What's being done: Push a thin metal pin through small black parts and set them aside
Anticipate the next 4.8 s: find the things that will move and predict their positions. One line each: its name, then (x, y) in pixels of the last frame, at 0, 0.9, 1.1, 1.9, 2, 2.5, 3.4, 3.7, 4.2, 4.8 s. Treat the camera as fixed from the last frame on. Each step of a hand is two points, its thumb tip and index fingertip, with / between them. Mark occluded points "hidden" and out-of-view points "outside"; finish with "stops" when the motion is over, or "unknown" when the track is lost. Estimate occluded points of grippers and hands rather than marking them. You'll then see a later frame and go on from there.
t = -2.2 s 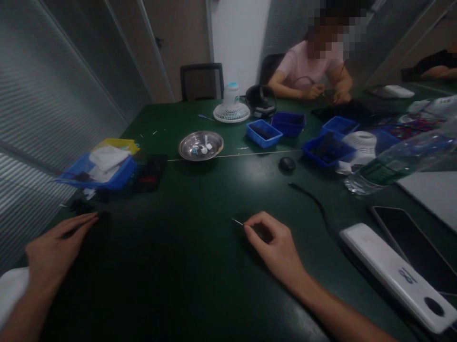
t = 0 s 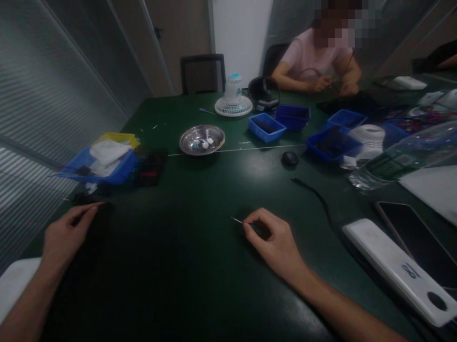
thin metal pin tool with dark handle: (241, 222) (241, 222) (241, 222) (241, 222) (239, 223) (238, 228) (244, 218) (249, 211) stops
small black plastic part: (105, 208) (104, 208) (104, 208) (122, 208) (172, 214) (225, 226) (228, 229) (229, 219) (204, 218) (136, 208)
right hand: (247, 225)/(245, 229) (248, 226)/(246, 228) (248, 225)/(246, 229) (246, 225)/(245, 229) (246, 226)/(244, 230) (245, 233)/(244, 235) (250, 221)/(248, 225) (255, 215)/(253, 219) stops

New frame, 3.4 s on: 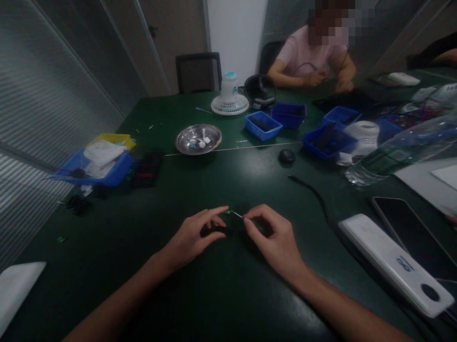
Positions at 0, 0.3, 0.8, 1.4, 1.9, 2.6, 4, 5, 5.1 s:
small black plastic part: (226, 228) (227, 218) (202, 218) (132, 210) (131, 211) (131, 210) (131, 212) (202, 220) (224, 221)
left hand: (221, 237)/(228, 212) (222, 223)/(225, 218) (195, 225)/(201, 213) (128, 215)/(128, 207) (125, 216)/(129, 209) (123, 215)/(123, 207) (126, 215)/(122, 213) (195, 229)/(202, 222) (217, 228)/(223, 225)

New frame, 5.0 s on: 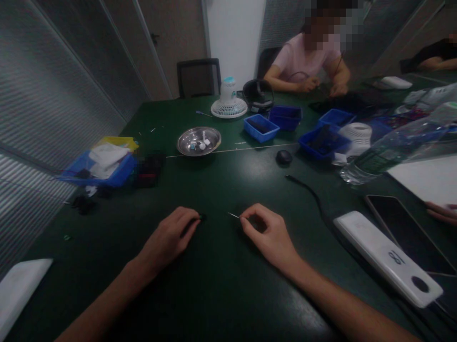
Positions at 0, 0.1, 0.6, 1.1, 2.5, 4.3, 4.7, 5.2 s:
small black plastic part: (202, 218) (223, 218) (223, 217) (225, 220) (124, 211) (120, 208) (168, 205) (185, 190)
left hand: (196, 226)/(202, 220) (217, 225)/(223, 222) (220, 222)/(227, 210) (222, 225)/(230, 214) (121, 215)/(121, 205) (117, 209)/(114, 203) (161, 209)/(163, 207) (185, 195)/(188, 186)

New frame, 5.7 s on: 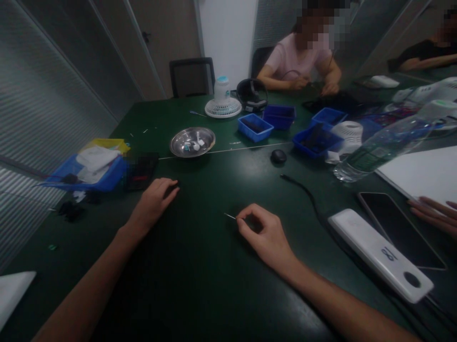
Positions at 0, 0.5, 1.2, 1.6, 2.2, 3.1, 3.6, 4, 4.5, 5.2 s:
small black plastic part: (176, 187) (172, 172) (171, 167) (171, 167) (171, 174) (169, 169) (169, 170) (199, 183) (230, 215) (226, 213)
left hand: (177, 191)/(178, 184) (174, 175)/(173, 173) (171, 169)/(175, 164) (168, 167)/(171, 162) (172, 174)/(173, 173) (171, 169)/(167, 166) (170, 168)/(169, 168) (198, 186)/(200, 183) (230, 221)/(236, 213) (229, 219)/(233, 214)

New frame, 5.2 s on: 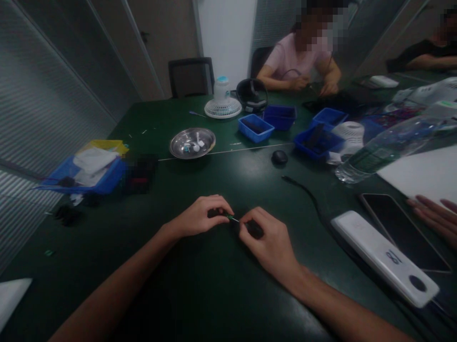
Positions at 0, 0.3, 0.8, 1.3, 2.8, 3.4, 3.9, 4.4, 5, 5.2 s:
thin metal pin tool with dark handle: (238, 220) (247, 207) (250, 206) (249, 206) (247, 208) (241, 216) (239, 220) stops
small black plastic part: (228, 217) (228, 216) (239, 216) (212, 190) (166, 169) (234, 215) (231, 213) (233, 217) (229, 213) (230, 214)
left hand: (231, 223)/(234, 217) (229, 222)/(237, 197) (236, 222)/(243, 217) (208, 194)/(214, 187) (166, 172)/(169, 166) (232, 220)/(240, 210) (229, 217)/(238, 208) (233, 225)/(241, 212) (229, 218)/(233, 213) (228, 218)/(236, 212)
right hand: (244, 227)/(242, 230) (252, 212)/(250, 215) (254, 210)/(252, 213) (253, 210)/(252, 213) (252, 211)/(251, 214) (246, 220)/(245, 223) (245, 224)/(243, 227) stops

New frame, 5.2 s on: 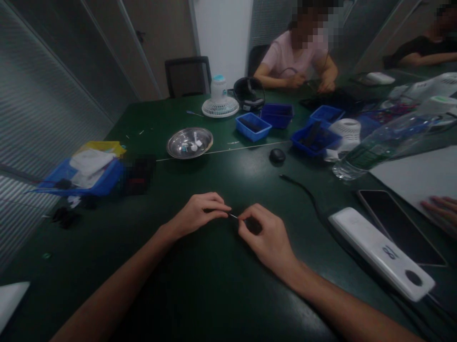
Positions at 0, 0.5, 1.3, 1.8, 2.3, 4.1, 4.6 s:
thin metal pin tool with dark handle: (237, 219) (240, 208) (242, 243) (247, 259) (246, 260) (241, 252) (241, 252)
small black plastic part: (228, 213) (229, 217) (212, 231) (120, 232) (109, 228) hidden (102, 227)
left hand: (226, 217)/(234, 211) (228, 222)/(237, 198) (203, 236)/(214, 225) (119, 242)/(121, 228) (102, 235)/(103, 221) unknown
right hand: (243, 222)/(240, 225) (246, 212)/(244, 215) (260, 219)/(242, 238) (259, 229)/(245, 251) (255, 229)/(244, 252) (250, 228)/(238, 249) (249, 229)/(238, 248)

